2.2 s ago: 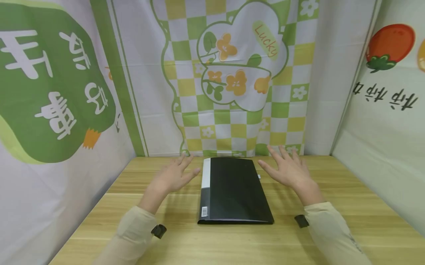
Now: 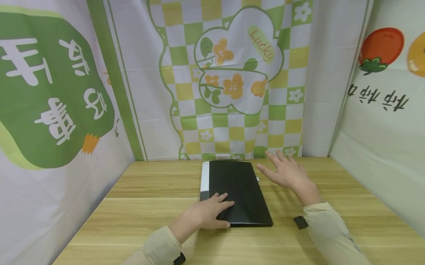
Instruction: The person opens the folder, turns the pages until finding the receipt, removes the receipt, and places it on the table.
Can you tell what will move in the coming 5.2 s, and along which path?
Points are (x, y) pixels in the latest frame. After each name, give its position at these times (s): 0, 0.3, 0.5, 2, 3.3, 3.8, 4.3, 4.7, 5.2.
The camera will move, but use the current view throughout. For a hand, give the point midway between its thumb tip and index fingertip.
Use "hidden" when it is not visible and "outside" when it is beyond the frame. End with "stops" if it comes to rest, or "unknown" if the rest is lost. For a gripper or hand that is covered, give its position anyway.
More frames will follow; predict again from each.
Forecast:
black folder: (234, 192) (234, 192) (234, 192) (234, 183) (232, 177) (230, 170) (228, 168) (227, 165) (223, 163)
left hand: (235, 213) (236, 213) (236, 213) (237, 201) (236, 198) (241, 196) (244, 195) (245, 191) (242, 184)

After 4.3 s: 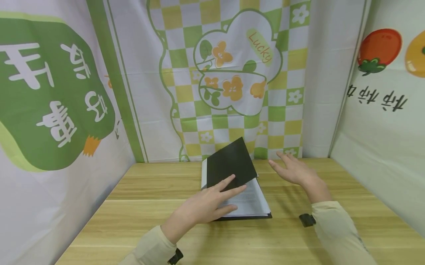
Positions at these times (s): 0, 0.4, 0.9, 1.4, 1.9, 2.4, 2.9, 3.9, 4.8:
black folder: (228, 169) (226, 167) (222, 164) (216, 167) (206, 177) (201, 184) (199, 182) (198, 184) (196, 186)
left hand: (244, 196) (245, 192) (241, 185) (230, 173) (221, 167) (208, 162) (194, 160) (174, 162) (161, 168)

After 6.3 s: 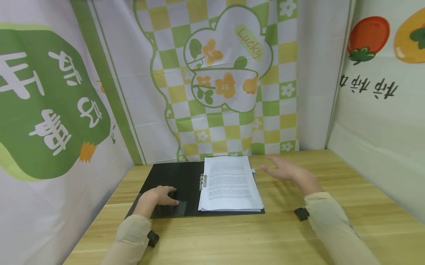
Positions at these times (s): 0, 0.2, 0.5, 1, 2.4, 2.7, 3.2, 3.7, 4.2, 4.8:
white printed page: (230, 183) (230, 183) (230, 183) (230, 183) (230, 182) (230, 181) (229, 180) (228, 176) stops
left hand: (180, 196) (181, 196) (183, 198) (206, 185) (220, 198) (220, 194) (213, 196) (207, 190) (201, 186) (207, 190)

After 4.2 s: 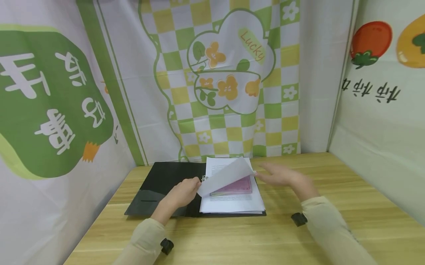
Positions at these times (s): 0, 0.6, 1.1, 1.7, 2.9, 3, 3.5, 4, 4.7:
white printed page: (227, 174) (227, 177) (231, 183) (231, 185) (231, 179) (231, 179) (230, 176) (225, 169) (211, 168)
left hand: (203, 187) (209, 191) (209, 192) (218, 204) (220, 192) (220, 192) (225, 192) (217, 184) (203, 188)
right hand: (259, 169) (246, 174) (245, 175) (250, 168) (256, 165) (256, 165) (256, 165) (258, 164) (265, 159)

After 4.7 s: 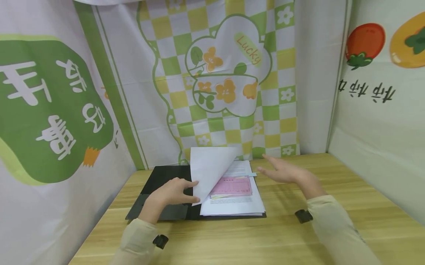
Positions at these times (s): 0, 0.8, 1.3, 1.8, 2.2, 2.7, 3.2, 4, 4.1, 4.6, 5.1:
white printed page: (210, 170) (194, 172) (198, 181) (195, 184) (194, 182) (190, 187) stops
left hand: (202, 191) (192, 204) (193, 203) (208, 188) (218, 188) (210, 192) stops
right hand: (263, 161) (264, 160) (265, 161) (264, 161) (265, 162) (254, 170) (256, 174) (256, 174) (256, 174) (252, 179) (250, 186)

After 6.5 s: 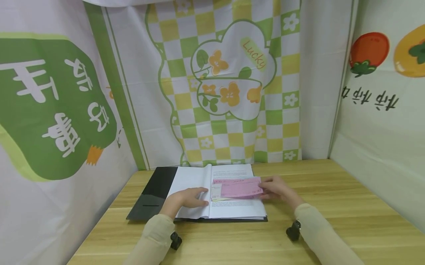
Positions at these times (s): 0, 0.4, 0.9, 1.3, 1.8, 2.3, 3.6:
pink receipt: (241, 188) (245, 180) (247, 177) (259, 173) (276, 172) (283, 181) hidden
right hand: (263, 185) (265, 178) (267, 175) (279, 170) (295, 172) (303, 178) unknown

